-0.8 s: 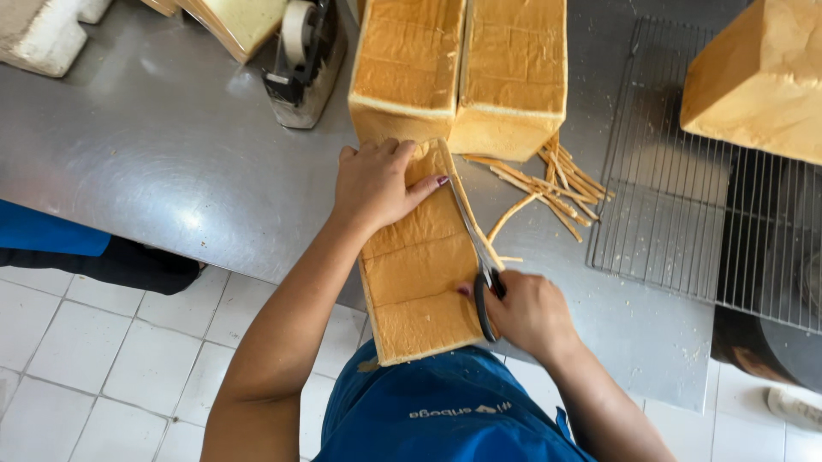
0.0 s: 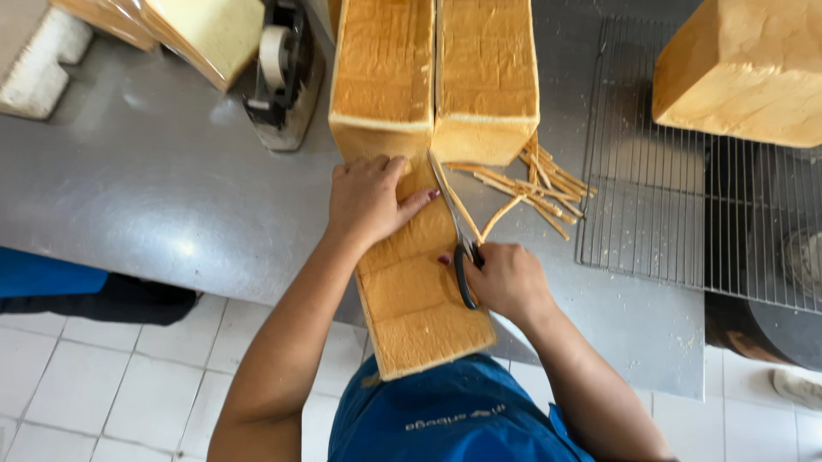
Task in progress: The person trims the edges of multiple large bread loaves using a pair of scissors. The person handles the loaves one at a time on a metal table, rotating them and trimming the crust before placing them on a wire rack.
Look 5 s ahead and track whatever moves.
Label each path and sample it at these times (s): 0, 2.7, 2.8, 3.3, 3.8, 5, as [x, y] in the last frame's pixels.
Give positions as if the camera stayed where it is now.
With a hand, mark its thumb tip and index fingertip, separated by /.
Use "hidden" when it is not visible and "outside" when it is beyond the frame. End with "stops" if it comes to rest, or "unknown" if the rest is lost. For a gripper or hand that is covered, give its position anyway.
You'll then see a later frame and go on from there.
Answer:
black-handled scissors: [462, 249] [597, 230] [597, 230] [597, 230] hidden [522, 228]
large golden bread loaf: [419, 273] hidden hidden [145, 171] stops
large golden bread loaf: [745, 73] [745, 73] [745, 73] [728, 74] [594, 177] [346, 251]
left hand: [430, 201]/[402, 174] [709, 117]/outside [767, 64]/outside [730, 32]/[701, 38] [435, 139]/[454, 75] [289, 234]/[267, 201]
right hand: [459, 264]/[485, 285] outside outside outside [803, 278]/[751, 193] [503, 280]/[522, 247]

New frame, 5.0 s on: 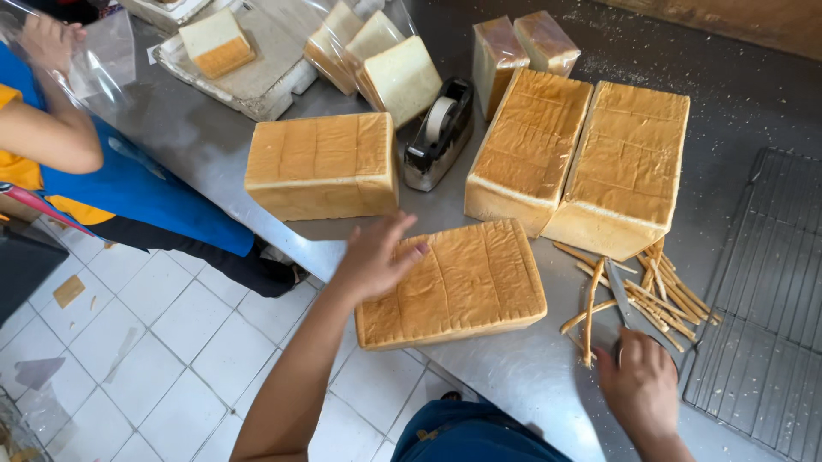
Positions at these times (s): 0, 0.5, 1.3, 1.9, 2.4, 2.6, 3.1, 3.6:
black-handled scissors: [627, 321] [629, 334] [585, 386] [548, 365] [533, 369] [535, 364] [542, 347] [537, 342]
large golden bread loaf: [450, 284] [457, 279] [457, 287] [459, 282] [461, 285] [461, 286] [463, 291] [462, 297]
left hand: [425, 253]/[413, 223] [498, 322]/[499, 265] [485, 282]/[461, 234] [512, 288]/[494, 230] [512, 291]/[495, 234] [513, 293]/[494, 235] [517, 300]/[499, 240] [521, 309]/[505, 247]
right hand: [595, 363]/[624, 337] [640, 373]/[660, 365] [592, 406]/[601, 377] [538, 406]/[588, 404] [546, 389]/[571, 408] [551, 389]/[569, 407] [546, 366]/[575, 393] [549, 360]/[571, 383]

